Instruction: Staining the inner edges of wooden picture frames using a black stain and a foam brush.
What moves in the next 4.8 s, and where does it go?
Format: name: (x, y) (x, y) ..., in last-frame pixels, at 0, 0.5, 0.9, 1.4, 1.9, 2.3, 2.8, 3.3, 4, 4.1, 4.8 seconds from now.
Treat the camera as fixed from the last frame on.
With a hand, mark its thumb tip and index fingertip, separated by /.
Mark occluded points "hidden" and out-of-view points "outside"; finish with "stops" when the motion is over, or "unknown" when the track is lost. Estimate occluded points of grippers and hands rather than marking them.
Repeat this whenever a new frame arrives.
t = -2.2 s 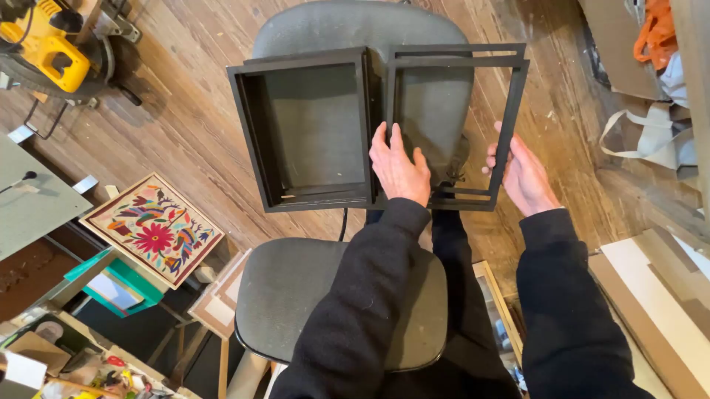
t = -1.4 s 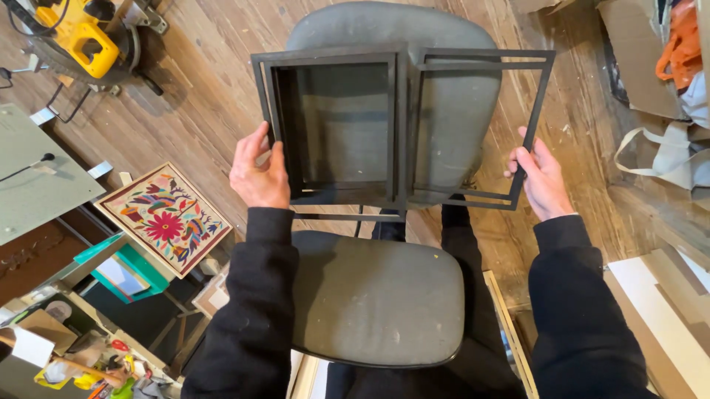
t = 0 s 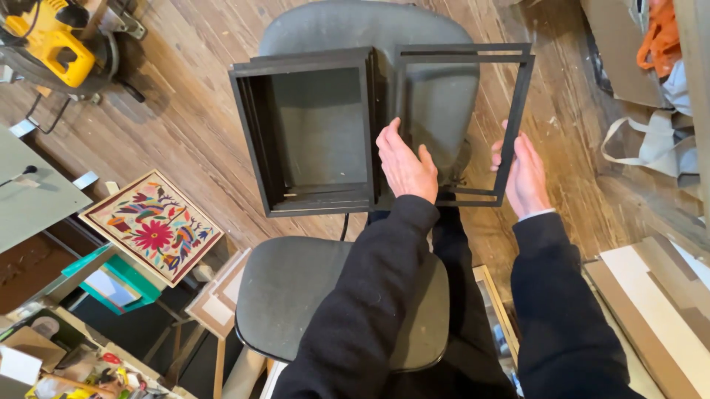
black wooden picture frame: (460, 129) (460, 138) (300, 135) (296, 138) (276, 151) (276, 151) (276, 151) (276, 151) hidden hidden hidden
black wooden picture frame: (460, 122) (443, 123) (435, 118) (438, 119) (525, 157) outside outside outside (318, 203) (318, 188) (369, 190)
left hand: (427, 147)/(394, 117) (367, 150)/(354, 129) (241, 161)/(223, 145) (238, 157)/(223, 141) (237, 163)/(206, 150) (406, 217)/(394, 175) (694, 370)/outside (524, 312)/(526, 293) (259, 231)/(242, 218) (259, 221)/(242, 207) (331, 173)/(312, 159)
right hand: (521, 137)/(505, 123) (504, 131)/(483, 122) (475, 138)/(483, 119) (482, 141)/(488, 125) (562, 195)/(578, 168) outside outside outside (384, 215)/(385, 189) (383, 206)/(382, 178) (483, 235)/(472, 208)

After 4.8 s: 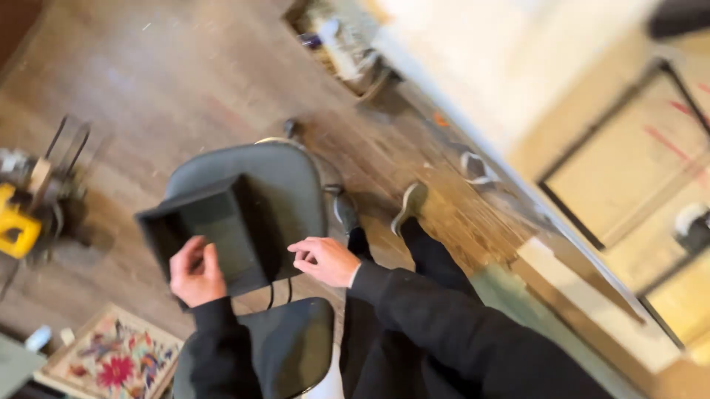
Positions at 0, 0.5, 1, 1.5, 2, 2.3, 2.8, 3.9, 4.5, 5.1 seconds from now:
black wooden picture frame: (632, 155) (632, 155) (632, 155) (632, 155) (632, 155) (632, 155) (632, 155) (632, 155) (603, 222) (645, 122)
black stain bottle: (682, 16) (682, 16) (682, 16) (682, 16) (682, 16) (682, 16) (682, 16) (623, 84) (514, 172) (519, 179)
black bottle cap: outside outside outside outside outside outside outside (683, 88) (577, 185) (580, 189)
left hand: (211, 246)/(198, 239) (621, 161)/(611, 121) (571, 192)/(568, 181) (658, 218)/(650, 205) outside outside outside (616, 110)/(636, 48) (502, 196)/(506, 140) (497, 204)/(500, 145)
right hand: (297, 263)/(293, 250) (541, 308)/(539, 285) (609, 351)/(609, 331) (642, 330)/(640, 324) (646, 343)/(643, 331) (647, 339)/(645, 325) (642, 339)/(642, 323) (623, 285)/(629, 265) (625, 192)/(616, 164) (700, 77)/(692, 59)

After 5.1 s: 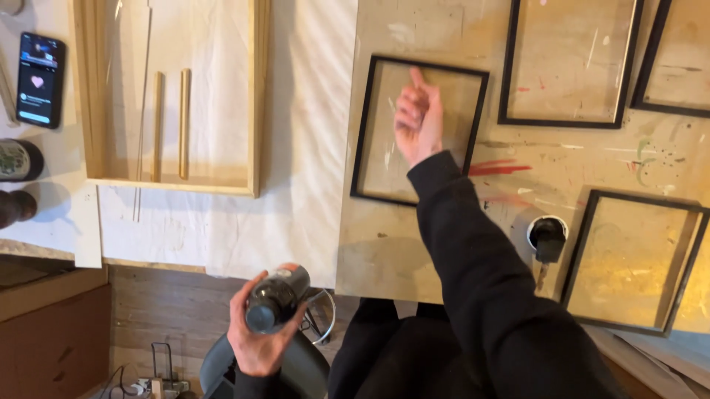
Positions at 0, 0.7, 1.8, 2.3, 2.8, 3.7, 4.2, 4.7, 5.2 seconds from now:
black wooden picture frame: (419, 133) (430, 61) stops
black stain bottle: (276, 298) (345, 247) (364, 158) (466, 268) (539, 348) (467, 277) (488, 283) (558, 358) (551, 377)
foam brush with wooden handle: (546, 253) (546, 253) (546, 253) (629, 303) (604, 353) outside outside (606, 346) (591, 396)
black bottle cap: (261, 317) (344, 248) (353, 150) (471, 265) (470, 266) (467, 267) (488, 272) hidden hidden
left hand: (301, 308)/(256, 279) (363, 259)/(333, 219) (378, 171)/(344, 132) (469, 272)/(454, 234) (541, 344)/(545, 300) (477, 287)/(451, 230) (495, 287)/(473, 237) (553, 353)/(558, 304) (547, 387)/(577, 334)
right hand: (418, 84)/(411, 69) (424, 65)/(399, 58) (525, 287)/(548, 284) (619, 321)/(618, 314) (578, 371)/(637, 366) (633, 395)/(642, 386) (635, 394)/(645, 380) (589, 369)/(649, 360) (596, 397)/(635, 382)

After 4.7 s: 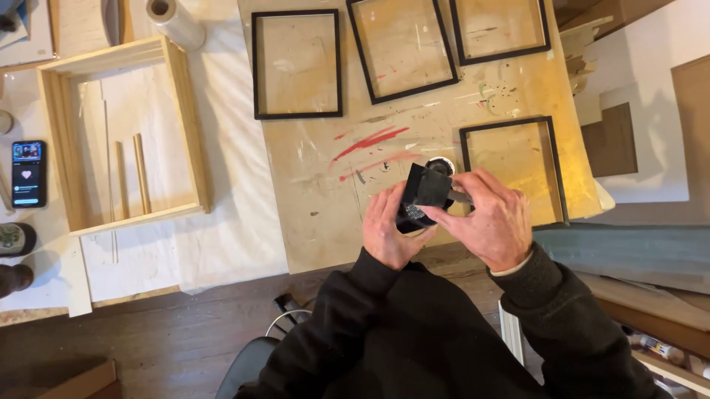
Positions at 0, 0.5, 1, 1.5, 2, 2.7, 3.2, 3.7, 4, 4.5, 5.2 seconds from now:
black stain bottle: (413, 213) (412, 228) (411, 221) (414, 212) (426, 197) (413, 184) (395, 178) (395, 183) (413, 183) (424, 182) (418, 183)
foam brush with wooden handle: (437, 190) (441, 229) (439, 217) (438, 199) (483, 183) (494, 203) (457, 219) (492, 210) (510, 188) (486, 176) (536, 216)
black bottle cap: hidden hidden hidden hidden (465, 178) (474, 201) (444, 215) stops
left hand: (431, 226)/(405, 179) (431, 250)/(429, 197) (429, 248)/(433, 195) (430, 234)/(432, 192) (430, 221)/(431, 176) (420, 203)/(417, 165) (405, 197)/(393, 158) (406, 201)/(395, 161) (422, 202)/(410, 163) (431, 202)/(422, 160) (416, 200)/(418, 160)
right hand: (428, 207)/(452, 179) (440, 226)/(447, 196) (463, 241)/(432, 203) (449, 224)/(453, 182) (479, 202)/(467, 168) (471, 216)/(477, 191) (439, 226)/(450, 211) (498, 224)/(500, 206) (523, 195)/(533, 185) (499, 187)/(502, 171) (555, 233)/(554, 230)

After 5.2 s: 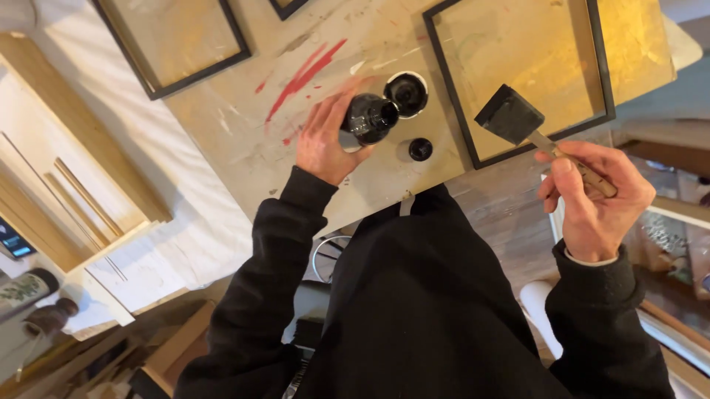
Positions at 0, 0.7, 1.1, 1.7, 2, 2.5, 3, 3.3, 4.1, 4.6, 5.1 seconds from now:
black stain bottle: (366, 120) (364, 114) (368, 112) (367, 108) (368, 108) (369, 105) (371, 105) (368, 106) (370, 110) (375, 109) (376, 107)
foam brush with wooden handle: (535, 134) (540, 140) (547, 138) (550, 134) (549, 133) (541, 132) (546, 131) (548, 131) stops
left hand: (372, 142)/(355, 90) (364, 141)/(358, 83) (366, 136)/(359, 82) (367, 133)/(368, 75) (367, 131)/(366, 76) (374, 132)/(368, 73) (383, 131)/(366, 77) (378, 133)/(363, 79) (373, 136)/(368, 77) (376, 135)/(379, 78) (378, 133)/(380, 76)
right hand: (561, 160)/(562, 153) (566, 161)/(565, 155) (574, 158)/(573, 154) (576, 154)/(575, 151) (573, 152)/(571, 149) (566, 150)/(565, 146) (565, 149)/(567, 145) (568, 150)/(572, 141) (567, 149)/(568, 146) (569, 150)/(571, 146) (570, 150)/(574, 146)

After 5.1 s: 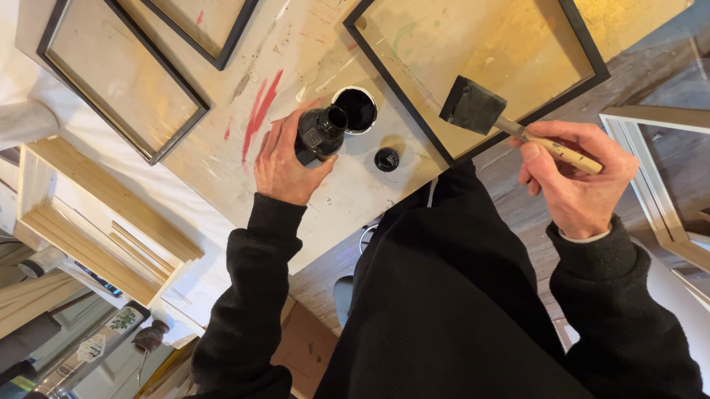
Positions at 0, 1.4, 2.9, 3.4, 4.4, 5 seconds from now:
black stain bottle: (319, 134) (287, 187) (273, 216) (280, 206) (280, 213) (284, 208)
foam brush with wooden handle: (508, 125) (326, 165) (457, 164) (260, 260) (232, 222) (271, 199)
black bottle cap: (386, 160) (386, 160) (408, 150) (269, 228) (271, 223) (285, 203)
left hand: (332, 157)/(312, 104) (316, 201)/(271, 150) (299, 224)/(249, 202) (307, 217)/(256, 193) (305, 222)/(258, 197) (309, 216)/(263, 193)
right hand: (531, 142)/(537, 135) (358, 158)/(352, 144) (397, 179)/(384, 157) (250, 272)/(239, 257) (262, 265)/(238, 250) (274, 246)/(270, 218)

